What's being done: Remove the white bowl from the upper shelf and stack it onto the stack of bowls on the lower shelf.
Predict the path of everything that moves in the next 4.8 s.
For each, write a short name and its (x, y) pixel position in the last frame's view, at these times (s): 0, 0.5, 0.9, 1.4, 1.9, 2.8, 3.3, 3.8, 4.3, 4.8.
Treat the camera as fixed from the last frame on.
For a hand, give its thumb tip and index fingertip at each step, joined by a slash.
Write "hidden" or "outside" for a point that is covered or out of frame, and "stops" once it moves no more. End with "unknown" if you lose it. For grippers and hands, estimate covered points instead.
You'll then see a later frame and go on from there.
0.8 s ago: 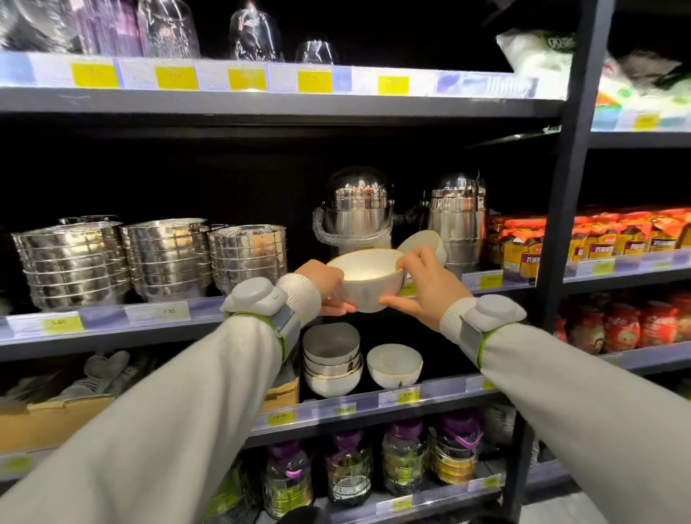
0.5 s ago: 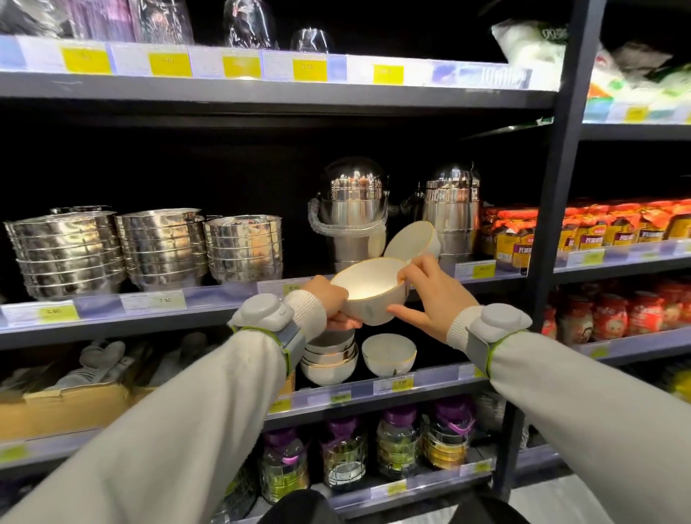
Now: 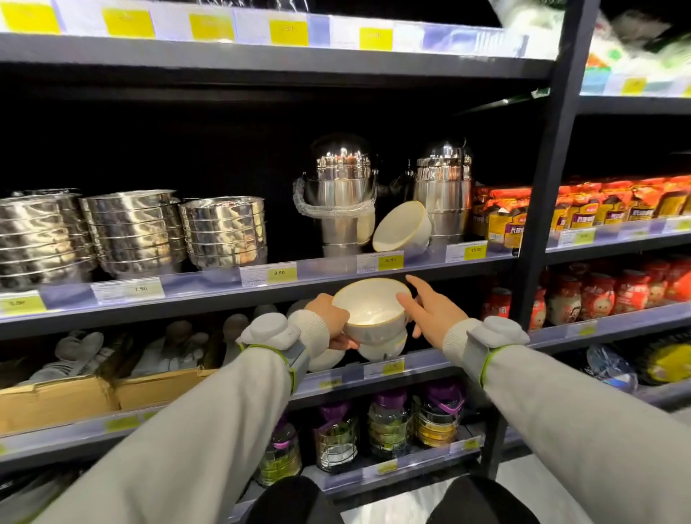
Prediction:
white bowl with yellow rim: (373, 309) (382, 323) (384, 315) (381, 310) (381, 317) stops
left hand: (337, 317)/(343, 310) (351, 327)/(355, 315) (359, 315)/(349, 309) (377, 322)/(363, 322) (373, 329)/(370, 336) (375, 333)/(370, 332) (390, 320)/(384, 316) (400, 291)/(393, 285) (394, 243)/(387, 237) (384, 232)/(371, 223)
right hand: (396, 292)/(405, 272) (411, 317)/(408, 322) (413, 314)/(411, 323) (407, 313)/(411, 323) (408, 321)/(409, 332) (398, 319)/(412, 325) (395, 309)/(411, 304) (403, 293)/(416, 289) (405, 250)/(413, 237) (413, 225)/(423, 202)

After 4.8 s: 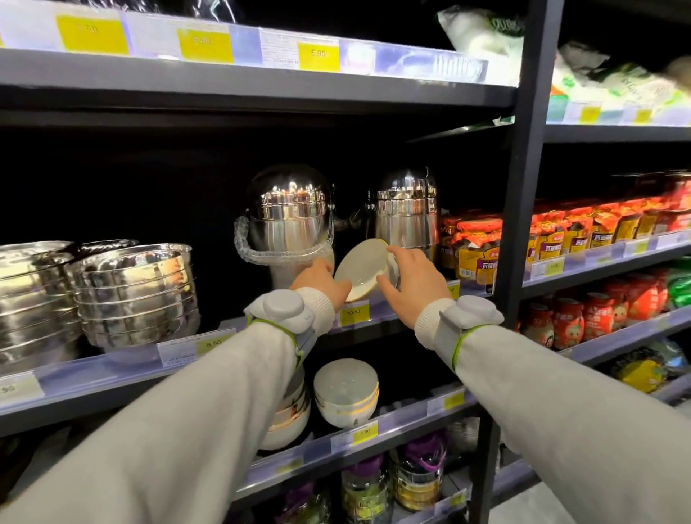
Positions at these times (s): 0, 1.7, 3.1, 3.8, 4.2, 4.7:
white bowl with yellow rim: (367, 270) (376, 252) (388, 384) (357, 373) (352, 371) (350, 375)
left hand: (345, 282)/(329, 269) (347, 282)/(341, 280) (354, 406)/(336, 420) (330, 391)/(335, 411) (326, 388)/(334, 401) (326, 388)/(325, 412)
right hand: (378, 274)/(387, 244) (371, 260)/(409, 232) (412, 387)/(412, 379) (378, 371)/(380, 374) (377, 364)/(377, 379) (374, 371)/(382, 382)

